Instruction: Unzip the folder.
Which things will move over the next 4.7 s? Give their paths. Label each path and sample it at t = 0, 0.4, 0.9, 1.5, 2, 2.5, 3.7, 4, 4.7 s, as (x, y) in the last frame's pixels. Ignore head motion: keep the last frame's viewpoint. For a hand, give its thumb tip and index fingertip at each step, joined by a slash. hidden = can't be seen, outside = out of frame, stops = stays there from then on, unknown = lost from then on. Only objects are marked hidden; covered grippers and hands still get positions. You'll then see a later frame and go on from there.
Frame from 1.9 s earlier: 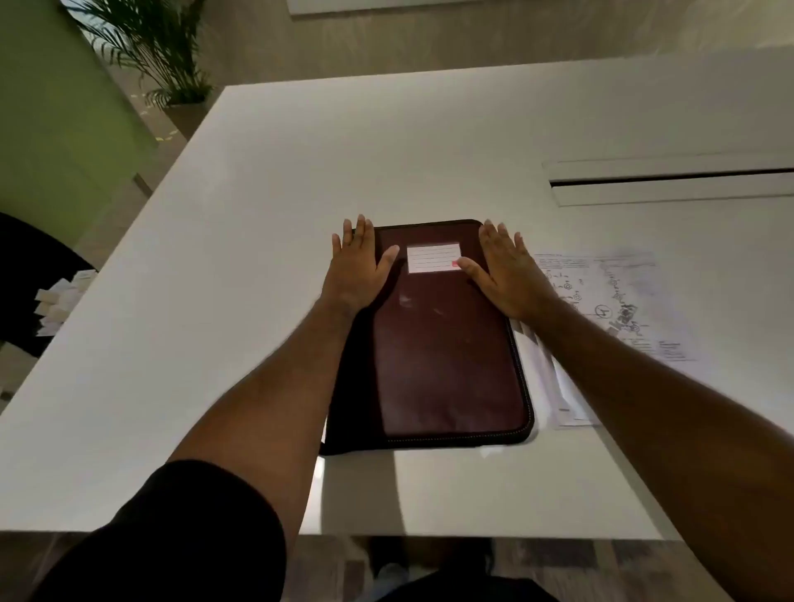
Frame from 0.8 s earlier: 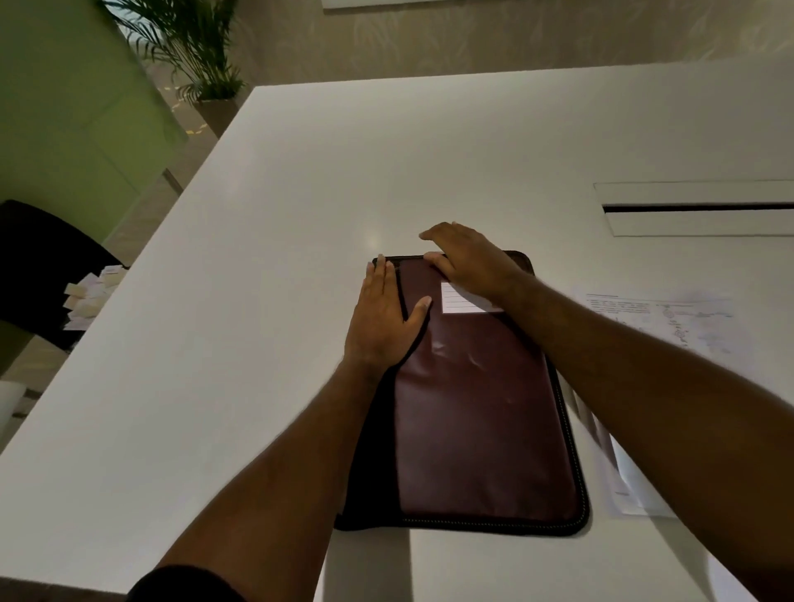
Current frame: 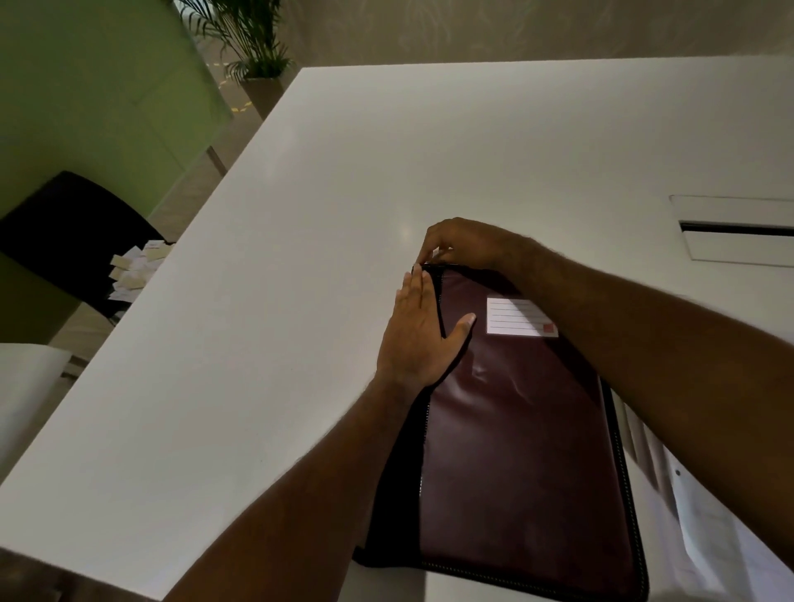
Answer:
left hand: (467, 310)/(419, 267) (467, 309)/(418, 266) (467, 309)/(417, 267) (468, 308)/(415, 267) (467, 309)/(416, 268) (465, 309)/(417, 269) (577, 272)/(571, 269) stops
right hand: (435, 262)/(423, 264) (425, 264)/(413, 268) (447, 265)/(437, 266) (486, 259)/(476, 262) (536, 262)/(528, 267) (589, 266)/(580, 270) (602, 281)/(602, 284) (611, 292)/(610, 297) (633, 343)/(625, 353)

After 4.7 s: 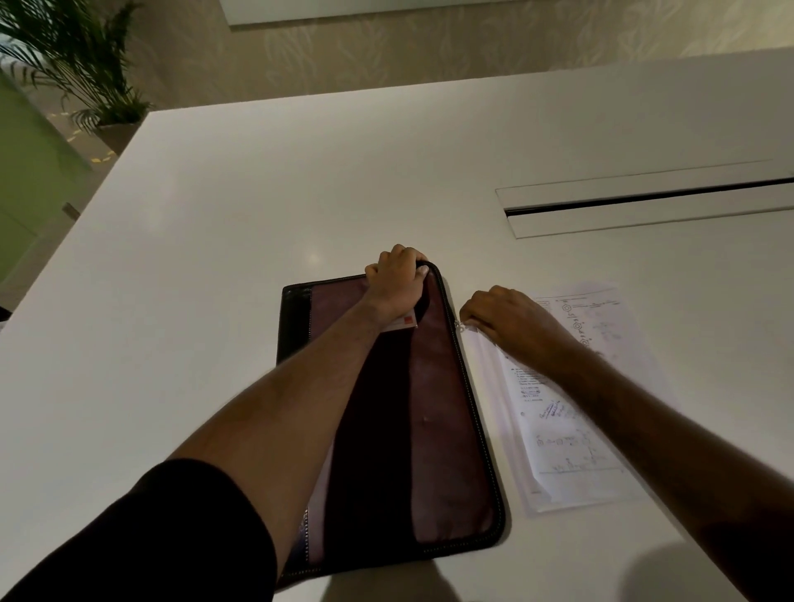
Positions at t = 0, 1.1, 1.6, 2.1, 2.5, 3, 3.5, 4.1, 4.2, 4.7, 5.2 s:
maroon zip folder: (385, 412) (383, 415) (382, 411) (384, 408) (384, 410) (380, 421) (380, 428) stops
left hand: (422, 263)/(422, 260) (424, 268)/(425, 266) (423, 269)/(423, 265) (422, 269)/(424, 266) (425, 272)/(423, 262) (481, 428)/(475, 412) (486, 583)/(474, 565) (503, 579)/(474, 555) (507, 578)/(474, 555) (475, 568)/(468, 562) (468, 575)/(451, 577)
right hand: (470, 316)/(468, 326) (507, 427)/(499, 434) (526, 483)/(513, 492) (524, 531)/(507, 534) (512, 556)/(507, 554) (504, 570)/(504, 569) (498, 564)/(498, 562) (502, 563)/(497, 584) (502, 568)/(495, 585) (515, 552)/(491, 522) (513, 540)/(473, 520)

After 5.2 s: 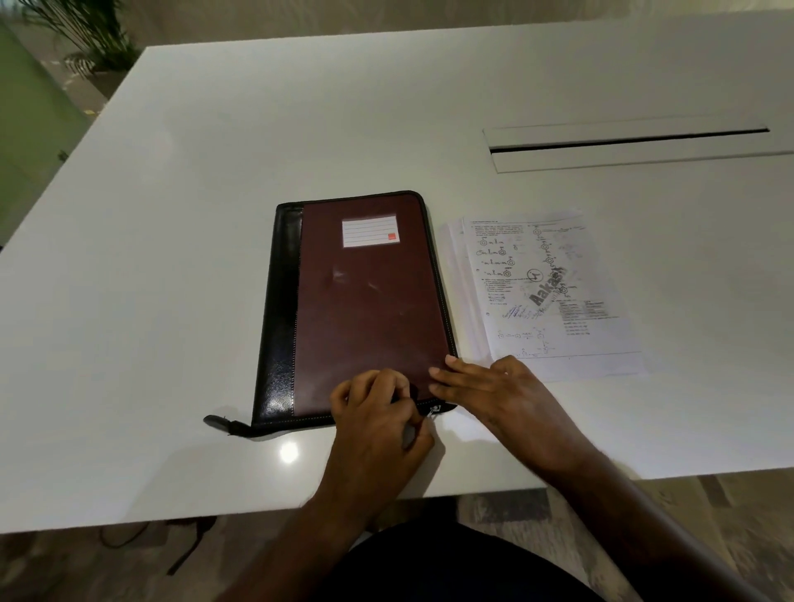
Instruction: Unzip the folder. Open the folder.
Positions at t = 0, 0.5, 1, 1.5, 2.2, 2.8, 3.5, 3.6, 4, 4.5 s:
maroon zip folder: (355, 308) (356, 306) (354, 310) (354, 309) (355, 310) (361, 309) (360, 314) (361, 314) (362, 314) (336, 288)
left hand: (426, 421)/(412, 425) (378, 432)/(366, 439) (345, 438)/(339, 445) (360, 434)/(350, 446) (256, 452)/(249, 468) (211, 445)/(210, 451) (277, 293)/(263, 278) (288, 284)/(271, 273) (293, 281)/(279, 276) (261, 190)/(261, 195)
right hand: (468, 403)/(434, 384) (471, 400)/(439, 379) (471, 408)/(436, 387) (471, 409)/(438, 388) (478, 393)/(443, 382) (473, 397)/(444, 384) (426, 305)/(442, 285) (421, 294)/(440, 275) (419, 280)/(416, 277) (365, 163)/(357, 192)

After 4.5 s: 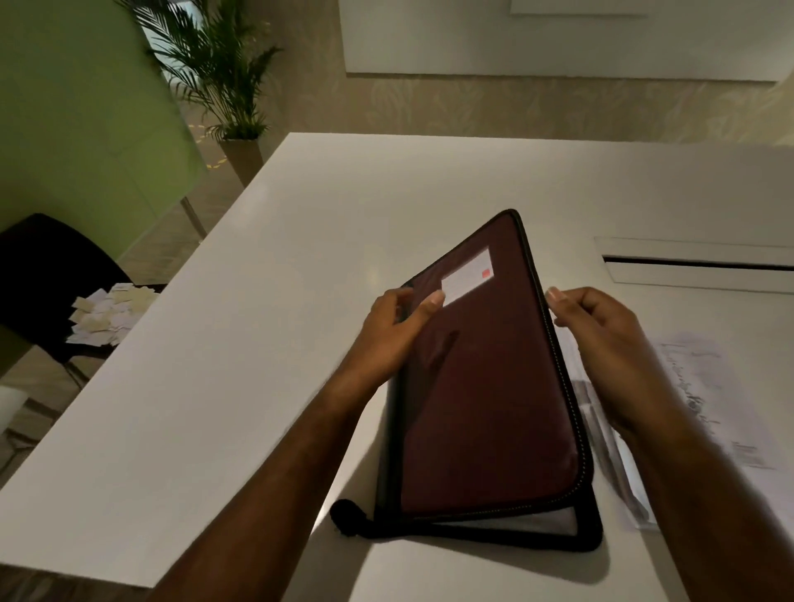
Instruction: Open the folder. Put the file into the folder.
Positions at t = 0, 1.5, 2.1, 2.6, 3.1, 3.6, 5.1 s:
maroon zip folder: (484, 391) (375, 414) (382, 401) stops
stack of printed papers: (701, 416) (701, 416) (701, 416) (701, 416) (701, 416) (687, 431) (715, 393)
left hand: (437, 294)/(417, 289) (226, 344)/(245, 327) (310, 340)/(288, 308) (479, 351)/(462, 314) (621, 382)/(599, 335) (643, 388)/(602, 348) (656, 352)/(658, 330)
right hand: (554, 289)/(540, 313) (376, 376)/(383, 346) (436, 382)/(443, 351) (547, 381)/(554, 346) (655, 399)/(675, 368) (719, 407)/(765, 393) (785, 351)/(760, 350)

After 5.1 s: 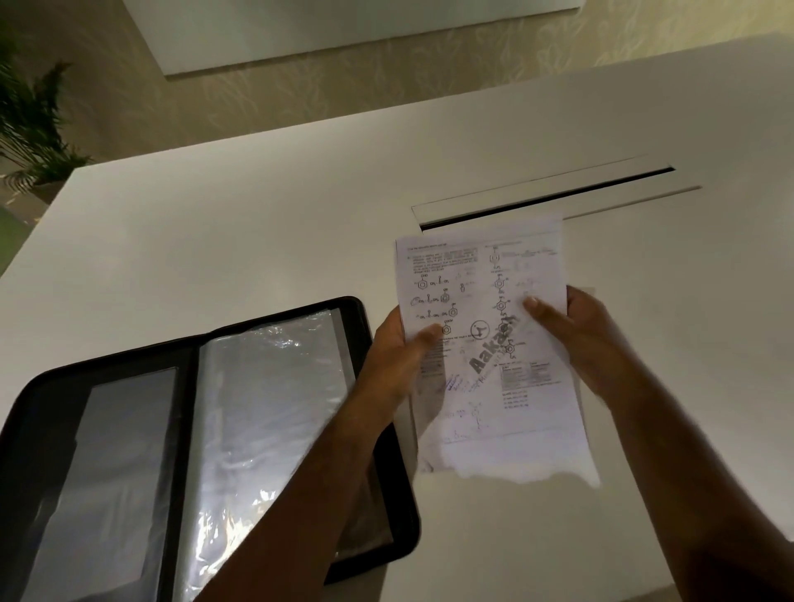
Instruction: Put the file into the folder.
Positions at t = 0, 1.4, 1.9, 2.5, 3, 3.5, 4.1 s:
stack of printed papers: (491, 350) (497, 294) (497, 297) (501, 303) (496, 293) (491, 277) (488, 293)
left hand: (437, 326)/(433, 303) (435, 272)/(431, 245) (434, 266)/(435, 247) (407, 206)/(415, 194) (409, 234)/(393, 194) (417, 254)/(433, 246) (426, 284)/(436, 274)
right hand: (524, 296)/(520, 295) (559, 254)/(574, 231) (556, 255)/(570, 231) (544, 269)/(553, 253) (542, 258)/(551, 242) (537, 265)/(539, 249) (592, 194)/(556, 209)

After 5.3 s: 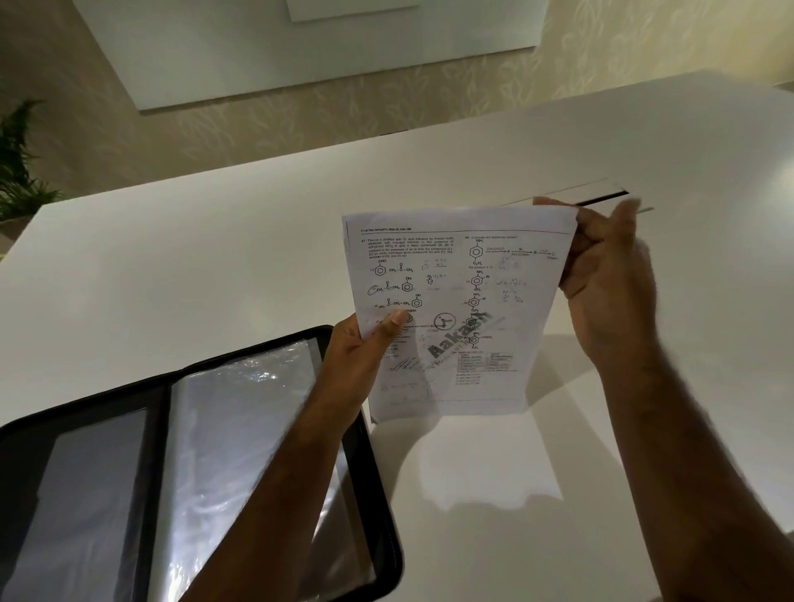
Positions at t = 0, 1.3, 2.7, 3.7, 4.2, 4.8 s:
maroon zip folder: (161, 496) (161, 496) (195, 523) (183, 464) (204, 445) (221, 453)
stack of printed papers: (455, 315) (349, 379) (241, 437) (340, 415) (368, 440) (392, 428)
left hand: (399, 308)/(412, 298) (224, 368)/(252, 358) outside (112, 354)/(98, 315) (198, 313)/(198, 269) (247, 332)/(240, 310)
right hand: (615, 192)/(537, 203) (382, 353)/(383, 344) (264, 403)/(271, 394) (361, 378)/(367, 368) (381, 397)/(386, 391) (403, 387)/(414, 382)

